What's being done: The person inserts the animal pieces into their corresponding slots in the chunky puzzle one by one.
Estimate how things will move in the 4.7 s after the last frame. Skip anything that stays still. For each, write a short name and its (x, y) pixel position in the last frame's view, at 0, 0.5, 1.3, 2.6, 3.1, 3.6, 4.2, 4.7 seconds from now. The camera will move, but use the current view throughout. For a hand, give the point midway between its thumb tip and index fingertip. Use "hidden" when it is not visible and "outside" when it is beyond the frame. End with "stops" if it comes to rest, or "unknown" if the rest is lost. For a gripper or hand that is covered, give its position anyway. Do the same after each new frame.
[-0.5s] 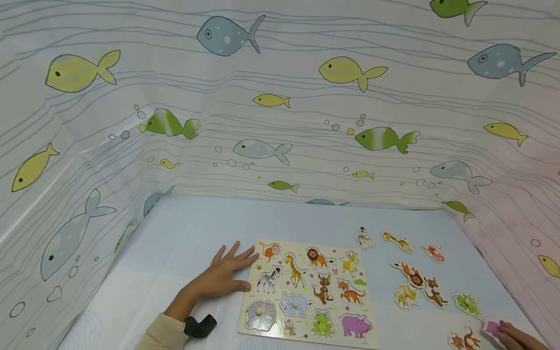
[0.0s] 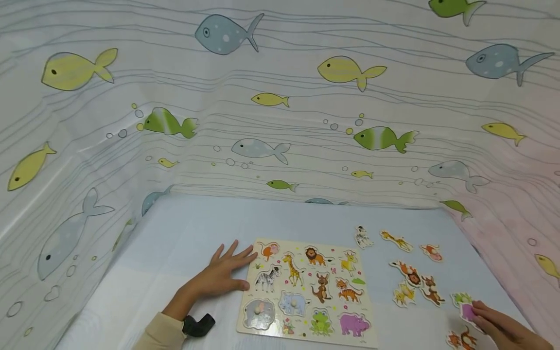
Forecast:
purple hippo puzzle piece: (471, 313) (420, 288) (374, 292) (351, 322) stops
right hand: (472, 311) (417, 289) (369, 292) (345, 322) stops

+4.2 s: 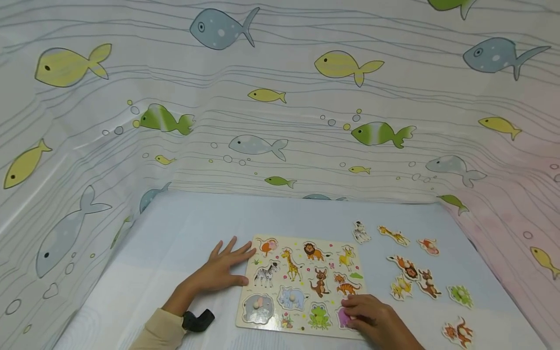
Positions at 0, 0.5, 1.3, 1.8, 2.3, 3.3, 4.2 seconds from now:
right hand: (341, 320) (339, 317) (427, 308) (461, 324) (453, 333) (449, 337) (460, 328)

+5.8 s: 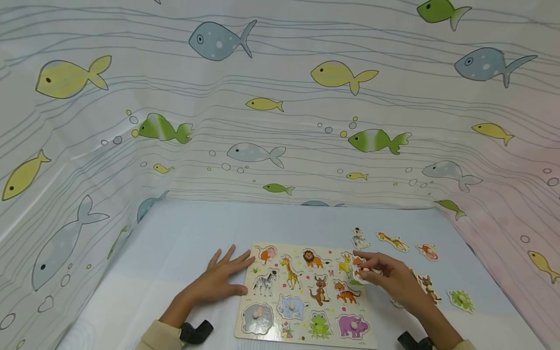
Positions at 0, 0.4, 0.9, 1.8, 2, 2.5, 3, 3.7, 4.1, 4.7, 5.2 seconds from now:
orange tiger puzzle piece: (361, 268) (342, 266) (335, 264) (347, 280) (347, 282) (346, 286) (346, 287) (346, 289) stops
right hand: (357, 273) (335, 271) (329, 269) (341, 282) (341, 286) (339, 292) (339, 296) (338, 297) (338, 297) (335, 292) (367, 260)

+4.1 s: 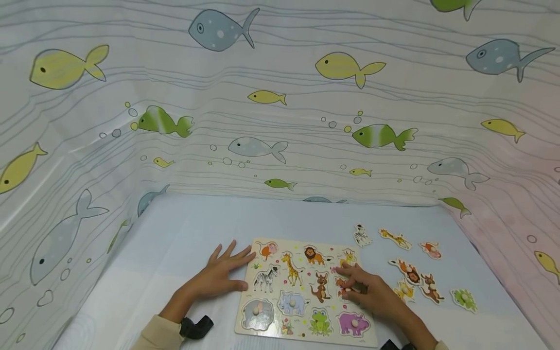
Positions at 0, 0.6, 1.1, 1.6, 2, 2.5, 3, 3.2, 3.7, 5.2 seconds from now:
lion puzzle piece: (409, 271) (409, 271) (409, 271) (409, 271) (409, 271) (409, 273) (410, 273) (411, 271) (411, 269) (399, 264)
right hand: (339, 295) (336, 290) (369, 258) (403, 265) (398, 268) (398, 272) (400, 273) (402, 272) (406, 270) (388, 258)

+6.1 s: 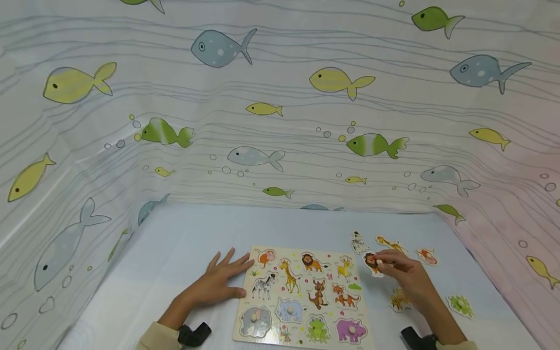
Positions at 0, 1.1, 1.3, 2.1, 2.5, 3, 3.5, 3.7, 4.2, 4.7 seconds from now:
lion puzzle piece: (375, 263) (344, 249) (336, 249) (326, 246) (321, 249) (315, 249) (312, 253) (312, 254) (311, 259) (311, 261)
right hand: (374, 261) (339, 251) (332, 251) (320, 248) (316, 251) (310, 252) (305, 254) (305, 256) (305, 262) (306, 264)

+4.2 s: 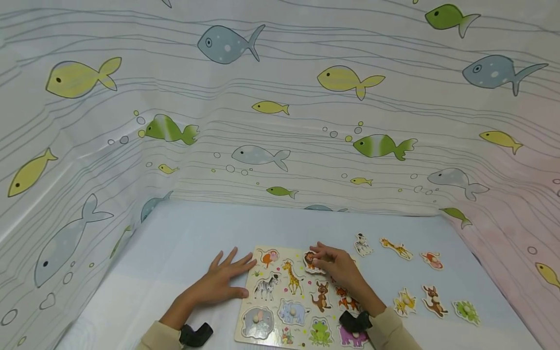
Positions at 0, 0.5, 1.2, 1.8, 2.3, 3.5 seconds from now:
right hand: (308, 263) (309, 266) (310, 266) (308, 266) (313, 251) (362, 231)

